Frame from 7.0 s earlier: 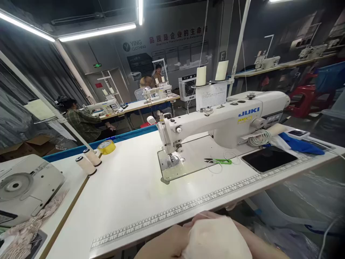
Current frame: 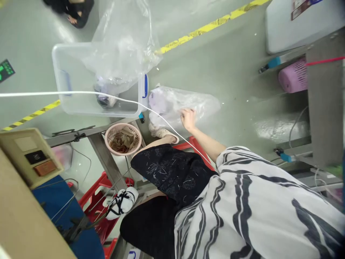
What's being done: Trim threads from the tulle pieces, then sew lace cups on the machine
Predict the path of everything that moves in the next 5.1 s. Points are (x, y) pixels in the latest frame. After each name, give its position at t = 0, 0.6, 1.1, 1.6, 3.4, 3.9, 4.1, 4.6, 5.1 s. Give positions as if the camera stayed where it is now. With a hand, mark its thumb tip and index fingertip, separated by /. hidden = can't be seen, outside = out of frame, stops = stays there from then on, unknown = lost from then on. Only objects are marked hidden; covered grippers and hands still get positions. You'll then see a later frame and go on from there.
pale pink tulle bundle: hidden (209, 167) (190, 164) (183, 148) hidden hidden hidden hidden hidden
large clear plastic bag: (183, 107) (188, 138) (195, 183) (182, 216) hidden hidden hidden outside hidden

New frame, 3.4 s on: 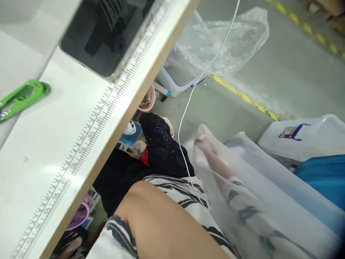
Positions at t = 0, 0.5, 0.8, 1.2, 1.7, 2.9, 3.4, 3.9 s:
bundle of pale pink lace pieces with cardboard pattern: hidden hidden hidden (241, 149) hidden outside outside outside

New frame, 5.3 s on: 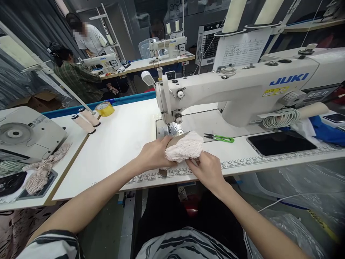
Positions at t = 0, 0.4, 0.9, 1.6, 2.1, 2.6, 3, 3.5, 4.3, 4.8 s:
bundle of pale pink lace pieces with cardboard pattern: (183, 148) (187, 151) (169, 154) (169, 154) (175, 160) (168, 145) (160, 152) (160, 153) (161, 156) (166, 158)
thin white elastic band: hidden hidden (267, 140) (270, 117) hidden hidden hidden hidden hidden hidden
left hand: (178, 164)/(173, 138) (171, 151)/(169, 140) (154, 153)/(156, 145) (154, 153)/(155, 147) (155, 157)/(160, 147) (166, 160)/(170, 153) (171, 157)/(177, 149) (171, 145)/(172, 137) (165, 146)/(154, 128) (165, 146)/(154, 129)
right hand: (190, 155)/(192, 160) (208, 151)/(208, 151) (268, 135)/(264, 141) (275, 111)/(272, 113) (190, 158)/(181, 155) (183, 139)/(179, 130) (168, 170)/(172, 149) (166, 170)/(174, 139) (176, 177)/(173, 160) (194, 173)/(190, 168)

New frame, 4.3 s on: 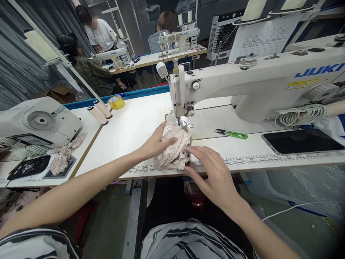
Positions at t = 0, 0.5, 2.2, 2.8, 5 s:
large clear plastic bag: (296, 243) (296, 243) (296, 243) (296, 243) outside
left hand: (177, 137)/(166, 120) (177, 137)/(165, 121) (174, 149)/(171, 132) (167, 142)/(166, 126) unknown
right hand: (188, 166)/(186, 150) (205, 165)/(201, 160) (184, 164)/(180, 148) (192, 175)/(179, 164) outside

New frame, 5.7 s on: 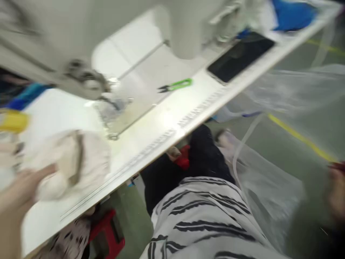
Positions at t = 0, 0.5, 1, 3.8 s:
large clear plastic bag: (264, 191) hidden hidden (316, 173)
bundle of pale pink lace pieces with cardboard pattern: hidden (59, 175) (43, 187) hidden

